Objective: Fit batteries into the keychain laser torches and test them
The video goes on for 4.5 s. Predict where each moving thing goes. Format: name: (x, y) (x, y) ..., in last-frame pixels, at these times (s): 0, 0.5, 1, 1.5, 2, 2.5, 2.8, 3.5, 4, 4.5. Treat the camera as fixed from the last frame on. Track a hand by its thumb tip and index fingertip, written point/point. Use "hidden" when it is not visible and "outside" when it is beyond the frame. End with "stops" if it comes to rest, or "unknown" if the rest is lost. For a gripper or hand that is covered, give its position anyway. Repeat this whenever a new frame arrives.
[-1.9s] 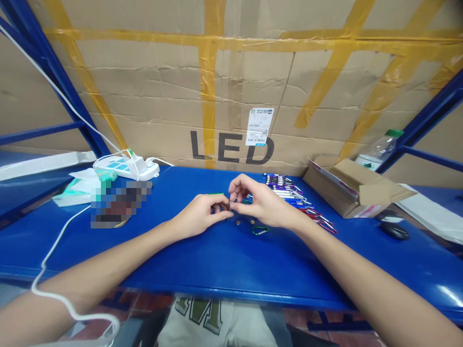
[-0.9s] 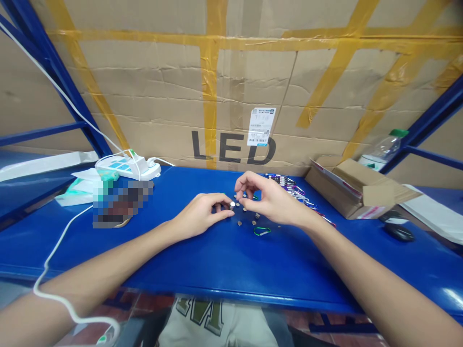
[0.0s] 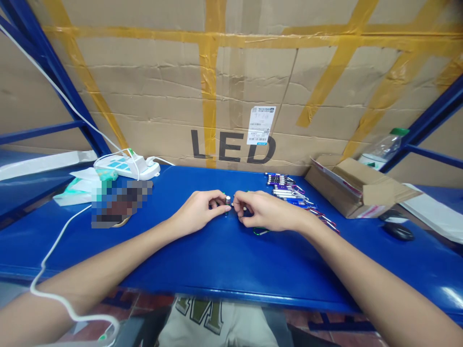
silver button battery: (239, 218) (234, 203) (233, 203) (233, 204) (233, 204) hidden hidden hidden hidden hidden
silver button battery: (254, 222) (254, 222) (254, 222) (254, 222) (254, 222) (253, 222) (246, 221) (234, 205) (235, 205) hidden
left hand: (231, 207)/(229, 205) (234, 212)/(233, 211) (234, 212)/(233, 211) (235, 212)/(233, 212) (234, 212)/(234, 210) (234, 211)/(233, 207) (234, 211)/(234, 208) (235, 214)/(234, 214) (235, 213)/(235, 210) (234, 211)/(234, 207)
right hand: (246, 219)/(240, 214) (239, 205)/(236, 199) (238, 206)/(234, 199) (237, 206)/(236, 205) (244, 203)/(240, 202) (259, 225)/(253, 222) (252, 225)/(250, 222) (238, 206)/(237, 205) (244, 205)/(243, 206) (261, 215)/(257, 215)

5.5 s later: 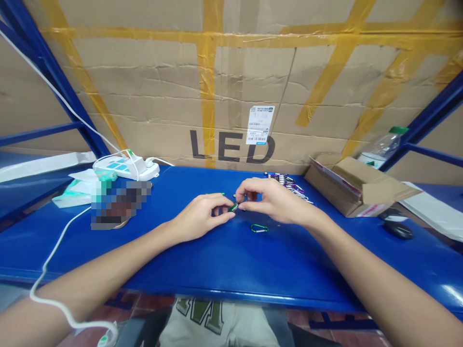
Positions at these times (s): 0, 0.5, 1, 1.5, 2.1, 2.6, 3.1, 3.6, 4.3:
green keychain laser torch: (230, 208) (226, 204) (225, 205) (227, 206) (227, 197) (223, 197) (225, 202) (230, 208) (225, 203)
green carabiner clip: (259, 228) (259, 228) (259, 228) (259, 228) (259, 228) (259, 228) (259, 228) (259, 228) (248, 204)
silver torch end cap: (238, 204) (239, 202) (238, 204) (237, 205) (236, 196) (233, 196) (233, 201) (238, 207) (234, 202)
left hand: (235, 214)/(235, 212) (233, 208)/(234, 205) (231, 208)/(233, 206) (231, 209)/(231, 204) (230, 198)/(234, 201) (229, 199)/(233, 201) (230, 201)/(232, 208) (235, 212)/(235, 206) (233, 206)/(234, 203)
right hand: (240, 206)/(240, 204) (240, 202)/(240, 201) (239, 204)/(236, 200) (235, 209)/(242, 201) (236, 196)/(239, 197) (234, 195)/(238, 199) (236, 200)/(237, 204) (239, 207)/(246, 210) (246, 210)/(253, 211)

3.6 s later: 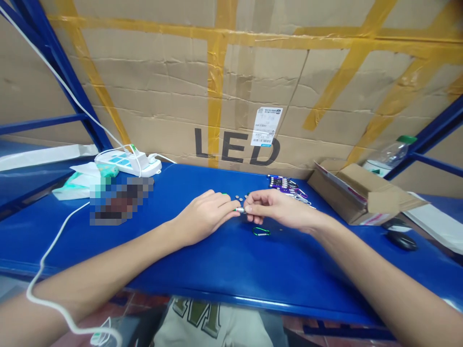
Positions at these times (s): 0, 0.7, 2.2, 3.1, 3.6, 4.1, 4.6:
green carabiner clip: (262, 231) (252, 206) (245, 201) (246, 203) (245, 206) (253, 211) (251, 205)
left hand: (238, 213)/(239, 207) (236, 207)/(237, 204) (235, 203)/(238, 207) (236, 210)/(240, 211) (234, 204)/(237, 206) (236, 212)/(237, 209) (232, 207)/(234, 201)
right hand: (244, 209)/(250, 213) (250, 212)/(257, 214) (244, 200)/(245, 213) (245, 203)/(249, 221) (245, 208)/(252, 227) (254, 209)/(268, 223) (253, 207)/(248, 210)

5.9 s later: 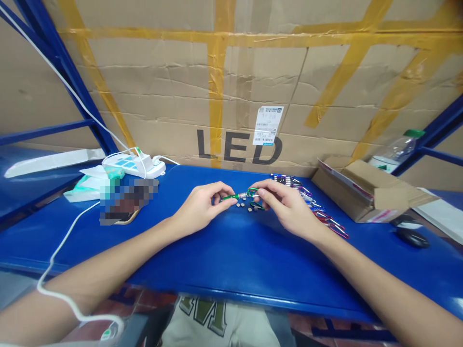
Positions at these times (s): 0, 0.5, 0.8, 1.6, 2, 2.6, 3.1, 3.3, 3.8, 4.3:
green keychain laser torch: (231, 198) (232, 196) (235, 201) (231, 198) (234, 194) (236, 195) (235, 196) (237, 199) (240, 232) (237, 232)
green carabiner clip: (254, 193) (254, 199) (254, 212) (253, 200) (254, 198) (256, 198) (255, 199) (255, 201) (259, 234) (260, 238)
silver torch end cap: (242, 196) (244, 196) (243, 197) (241, 199) (243, 194) (245, 196) (247, 212) (248, 218) (250, 234) (249, 235)
left hand: (236, 200)/(234, 197) (236, 200)/(237, 195) (239, 201)/(234, 203) (236, 200)/(234, 198) (233, 195)/(234, 196) (233, 200)/(239, 194) (232, 199)/(232, 195) (231, 199)/(231, 199) (238, 235)/(234, 231) (231, 208)/(231, 211)
right hand: (257, 191)/(249, 192) (250, 197)/(246, 203) (248, 199)/(242, 198) (248, 200)/(237, 199) (255, 195)/(242, 188) (255, 194)/(246, 194) (253, 193)/(247, 196) (251, 193)/(250, 201) (253, 230)/(263, 234) (253, 207)/(254, 211)

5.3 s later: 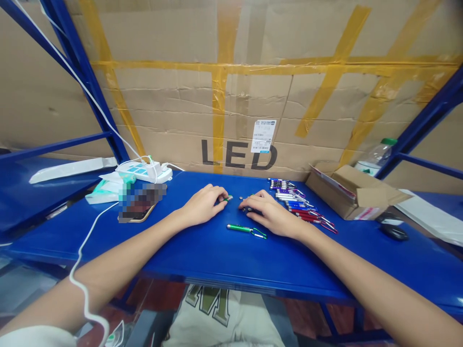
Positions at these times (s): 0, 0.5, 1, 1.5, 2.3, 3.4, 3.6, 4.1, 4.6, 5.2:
green keychain laser torch: (225, 199) (229, 201) (235, 205) (235, 205) (233, 200) stops
silver button battery: hidden (244, 208) (244, 202) (244, 202) (240, 199) hidden hidden hidden hidden hidden
left hand: (227, 202)/(227, 200) (237, 207)/(235, 203) (241, 211)/(242, 207) (243, 211)/(243, 208) (238, 203)/(241, 199) (240, 210)/(242, 205) (240, 209)/(242, 205) (237, 207)/(241, 202) (234, 203)/(236, 200) (235, 207)/(238, 203)
right hand: (247, 213)/(239, 211) (248, 213)/(244, 214) (249, 203)/(244, 196) (247, 203)/(243, 198) (249, 207)/(244, 204) (248, 203)/(241, 188) (248, 203)/(241, 189) (251, 198)/(243, 190) (249, 209)/(243, 210) (248, 203)/(247, 205)

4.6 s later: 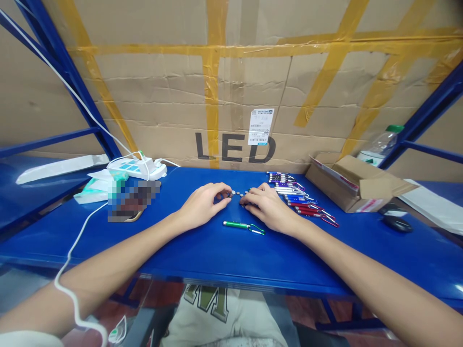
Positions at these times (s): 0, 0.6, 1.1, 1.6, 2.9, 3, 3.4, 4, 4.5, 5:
green keychain laser torch: (225, 195) (228, 197) (229, 200) (228, 197) (228, 199) (228, 199) (230, 198) (230, 201) (231, 202) (234, 204)
left hand: (230, 199)/(232, 195) (231, 203)/(234, 199) (233, 205)/(237, 200) (232, 202)/(236, 198) (234, 203)/(238, 198) (234, 202)/(238, 197) (234, 201)/(235, 200) (236, 204)/(237, 203) stops
right hand: (246, 205)/(240, 206) (244, 199)/(243, 201) (243, 201)/(239, 200) (246, 195)/(245, 197) (244, 197)/(244, 199) (244, 197)/(244, 199) (244, 198)/(243, 199) (242, 201)/(244, 205) (240, 203)/(244, 206) (242, 207)/(245, 209)

